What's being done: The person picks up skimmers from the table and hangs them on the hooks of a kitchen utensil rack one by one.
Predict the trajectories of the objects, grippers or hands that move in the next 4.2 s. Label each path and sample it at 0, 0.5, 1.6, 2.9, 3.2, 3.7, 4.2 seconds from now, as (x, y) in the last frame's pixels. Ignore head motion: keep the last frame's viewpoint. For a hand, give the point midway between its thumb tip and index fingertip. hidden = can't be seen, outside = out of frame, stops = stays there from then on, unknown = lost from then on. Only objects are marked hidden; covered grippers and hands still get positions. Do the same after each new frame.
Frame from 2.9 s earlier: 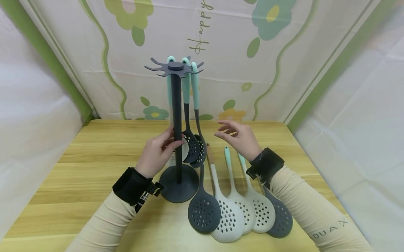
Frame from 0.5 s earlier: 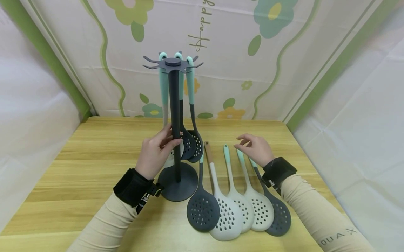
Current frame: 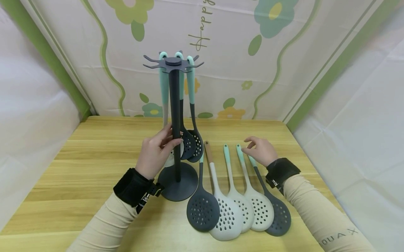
dark skimmer with mint handle: (263, 187) (263, 187) (263, 187) (264, 185) (264, 184) (264, 179) (262, 173)
right hand: (245, 146) (250, 150) (255, 164) (256, 174) (257, 169) (256, 163) (254, 156)

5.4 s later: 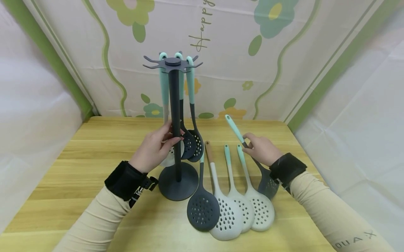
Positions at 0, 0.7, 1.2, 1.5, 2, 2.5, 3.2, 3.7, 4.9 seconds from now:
dark skimmer with mint handle: (254, 159) (250, 152) (250, 150) (248, 148) (245, 141) (245, 139) (243, 132) (241, 131) (233, 126)
right hand: (244, 146) (241, 142) (240, 140) (240, 138) (240, 133) (241, 133) (240, 127) (238, 126) (230, 119)

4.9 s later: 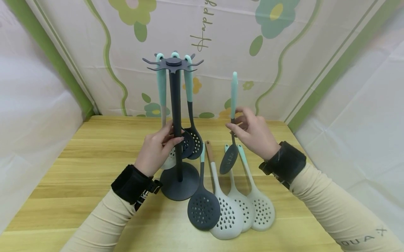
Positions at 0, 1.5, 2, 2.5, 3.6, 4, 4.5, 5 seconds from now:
dark skimmer with mint handle: (233, 126) (225, 116) (222, 114) (219, 113) (218, 111) (219, 111) (218, 112) (216, 113)
right hand: (230, 120) (221, 110) (218, 107) (214, 105) (211, 104) (213, 103) (212, 103) (209, 104)

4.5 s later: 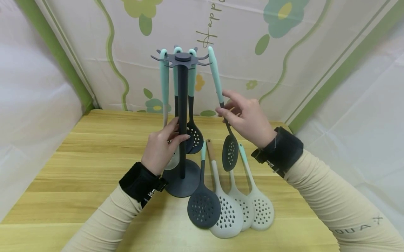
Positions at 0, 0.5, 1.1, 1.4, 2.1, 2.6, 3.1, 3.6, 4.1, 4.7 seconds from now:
dark skimmer with mint handle: (223, 111) (221, 112) (213, 113) (209, 113) (207, 112) (204, 112) (202, 113) stops
right hand: (218, 102) (215, 103) (207, 105) (202, 104) (201, 105) (199, 105) (197, 106) (197, 118) (206, 131) (222, 137)

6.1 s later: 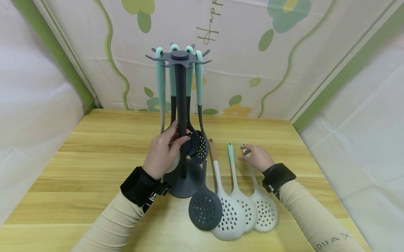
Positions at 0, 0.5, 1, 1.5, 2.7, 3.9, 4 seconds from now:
white skimmer with mint handle: (256, 185) (256, 185) (256, 185) (255, 183) (257, 171) (249, 159) (249, 158)
right hand: (241, 154) (246, 157) (246, 166) (250, 172) (249, 152) (239, 143) (238, 142)

